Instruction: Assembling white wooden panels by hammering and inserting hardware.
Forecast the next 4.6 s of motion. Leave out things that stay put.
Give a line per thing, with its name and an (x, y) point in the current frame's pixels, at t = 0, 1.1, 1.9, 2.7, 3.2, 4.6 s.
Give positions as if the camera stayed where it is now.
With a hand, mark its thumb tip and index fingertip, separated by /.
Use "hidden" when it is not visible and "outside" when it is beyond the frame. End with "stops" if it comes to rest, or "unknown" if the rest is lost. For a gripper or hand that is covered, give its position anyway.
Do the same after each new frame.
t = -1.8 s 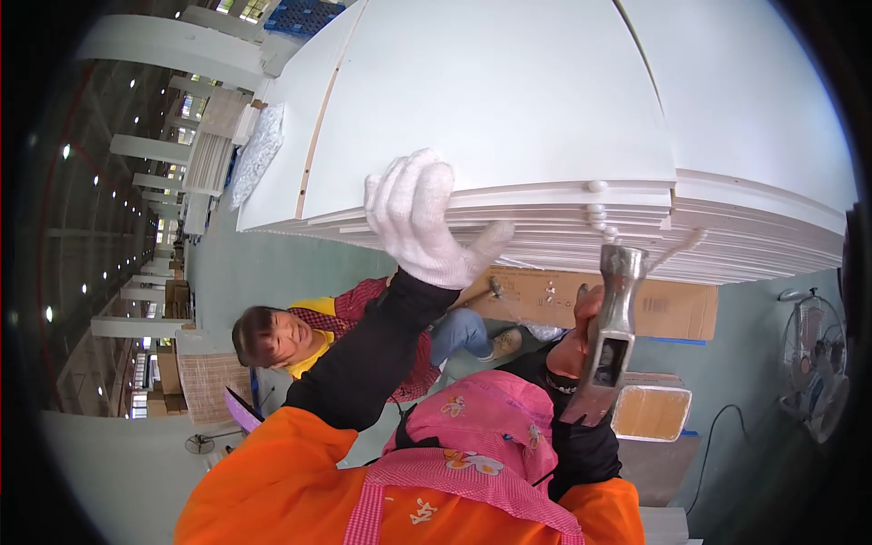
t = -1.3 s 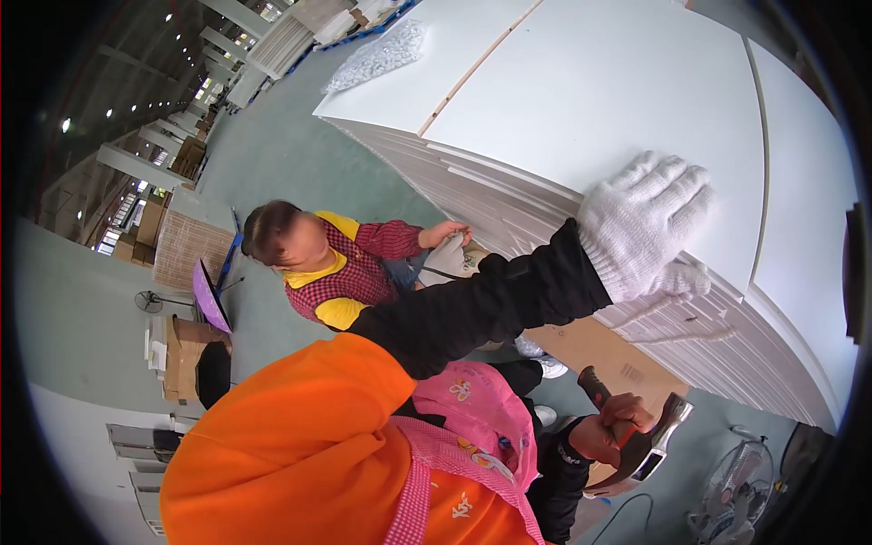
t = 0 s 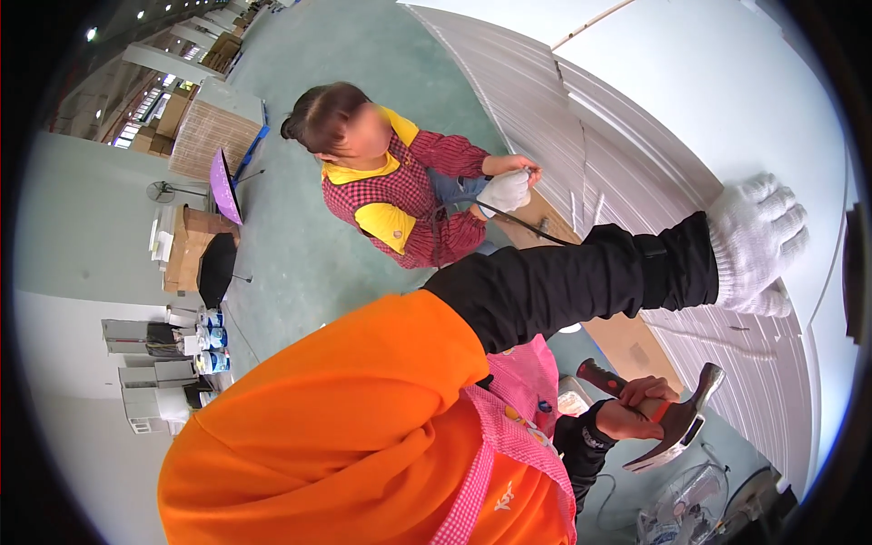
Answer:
claw hammer with red and black handle: (661, 411) (730, 539) hidden (844, 323) hidden hidden
large white wooden panel: (708, 109) (708, 109) (708, 109) (746, 133) (747, 113) (725, 99)
left hand: (784, 309)/(801, 230) (656, 212)/(654, 226) (704, 143)/(674, 166) (714, 187)/(696, 129) (702, 149)/(703, 157) (651, 86)/(615, 137)
right hand: (661, 438)/(652, 390) outside/(722, 513) unknown

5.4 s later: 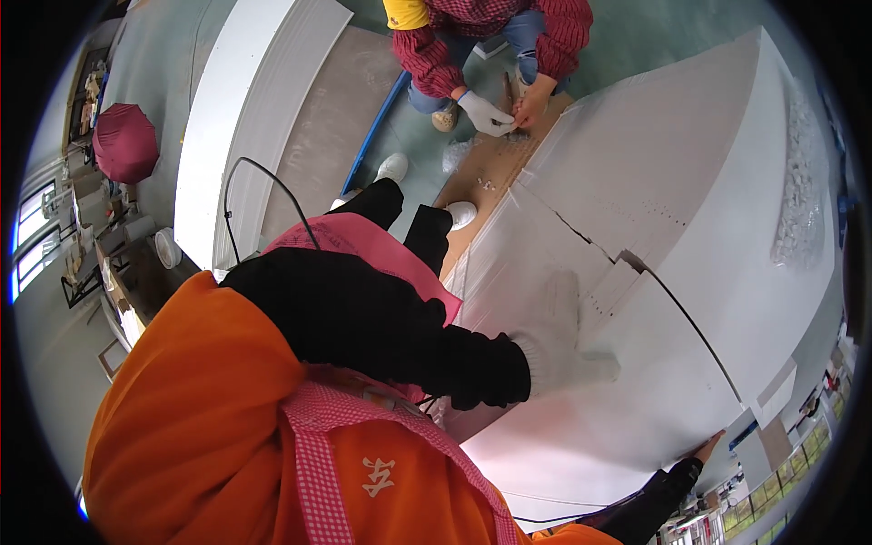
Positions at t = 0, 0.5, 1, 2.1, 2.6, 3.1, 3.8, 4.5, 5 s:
large white wooden panel: (627, 402) (606, 425) (606, 425) (606, 425) (606, 425) (606, 425) (613, 421) (594, 451) (581, 416)
white wooden end panel: (756, 245) (756, 245) (756, 245) (747, 210) (744, 267) stops
left hand: (605, 365)/(567, 286) (527, 312)/(517, 261) (734, 29)/(699, 16) (774, 67)/(763, 70) (763, 48)/(746, 29) (610, 353)/(570, 279) (593, 368)/(583, 280) (518, 384)/(521, 304) (574, 331)/(575, 314)
right hand: (739, 469)/(729, 457) outside/(666, 543) (748, 496)/(757, 466) (798, 104)/(797, 141) unknown

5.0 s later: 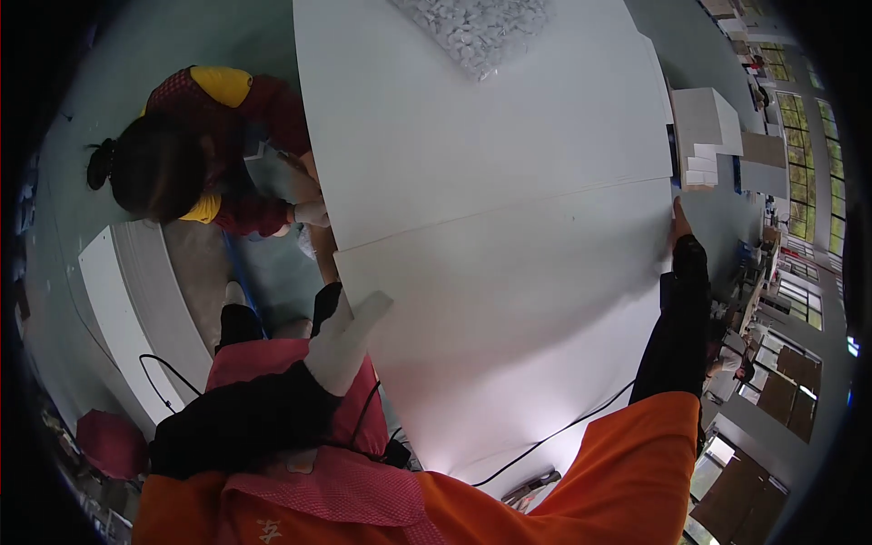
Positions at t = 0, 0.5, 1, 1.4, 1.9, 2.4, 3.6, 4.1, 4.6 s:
large white wooden panel: (518, 320) (532, 306) (521, 291) (522, 281) (513, 381) stops
left hand: (379, 301)/(382, 285) (399, 282)/(384, 274) (408, 292)/(371, 282) (422, 289)/(357, 284) (418, 352)/(370, 327) (410, 413)/(385, 377) (294, 418)/(299, 405) (339, 414)/(339, 414) (291, 367)/(299, 374)
right hand: (679, 194)/(666, 199) (661, 179)/(647, 180) (642, 162)/(629, 167) (655, 159)/(642, 166) (712, 196)/(691, 213) unknown

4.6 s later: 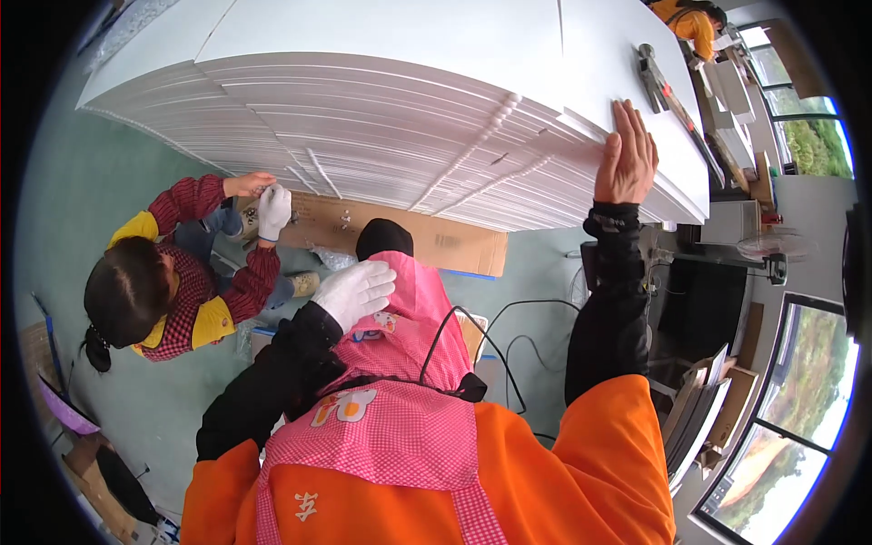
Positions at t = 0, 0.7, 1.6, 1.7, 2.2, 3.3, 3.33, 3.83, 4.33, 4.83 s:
left hand: (366, 264)/(387, 267) (351, 311)/(363, 312) (539, 143)/(565, 78) (542, 107)/(556, 45) (533, 119)/(532, 62) (534, 120)/(548, 64) (537, 119)/(550, 63) (520, 165)/(536, 125) (421, 372)/(414, 370) (402, 381)/(402, 384)
right hand: (612, 130)/(618, 102) (625, 129)/(620, 116) (718, 220)/(700, 206) (712, 213)/(696, 201) (707, 226)/(698, 212) (632, 297)/(603, 279) (608, 301)/(578, 292) (494, 308)/(481, 313) (477, 278)/(483, 284) (440, 324)/(449, 326)

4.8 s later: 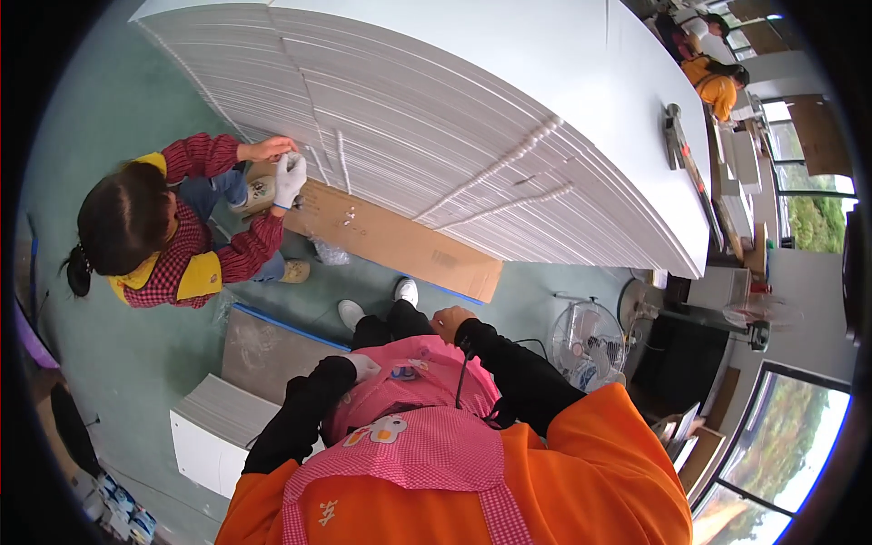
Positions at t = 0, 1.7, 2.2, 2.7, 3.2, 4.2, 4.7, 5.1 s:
handful of small white-capped pins: (350, 215) (352, 218) (355, 216) (355, 206) (356, 218) (364, 271) hidden hidden
left hand: (381, 373)/(379, 377) (378, 291)/(387, 287) (374, 291)/(384, 286) (372, 289)/(382, 286) (376, 289)/(386, 285) (357, 277)/(364, 267) (364, 274)/(372, 280) (366, 278)/(375, 283)
right hand: (431, 323)/(438, 328) (353, 223)/(351, 207) (357, 215)/(353, 212) (356, 207)/(354, 204) (358, 216)/(354, 213) (372, 269)/(367, 267) (359, 222)/(356, 218) (360, 215)/(358, 214)

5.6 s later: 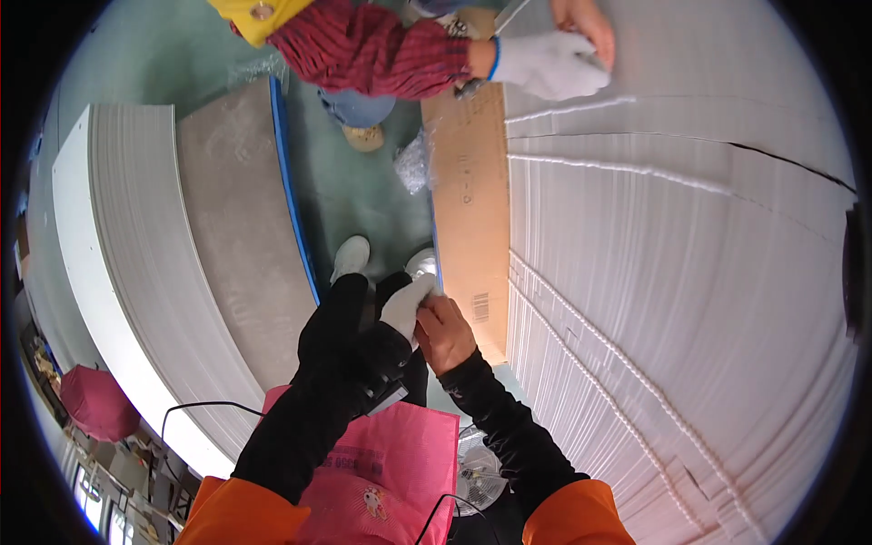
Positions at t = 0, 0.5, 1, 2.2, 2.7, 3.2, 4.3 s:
handful of small white-capped pins: hidden (551, 499) (622, 529) (686, 480) hidden hidden hidden
single white-capped pin: hidden hidden (632, 531) (687, 520) (688, 519) (693, 516) (699, 512)
left hand: (425, 280)/(430, 289) (556, 473)/(532, 499) (636, 514)/(616, 523) (711, 470)/(691, 474) (714, 474)/(702, 477) (707, 504)/(690, 511) (714, 501)/(701, 506)
right hand: (420, 323)/(419, 314) (553, 507)/(589, 502) (621, 531)/(639, 535) (681, 520)/(685, 525) (681, 521)/(683, 525) (685, 520)/(687, 522) (689, 515)/(692, 521)

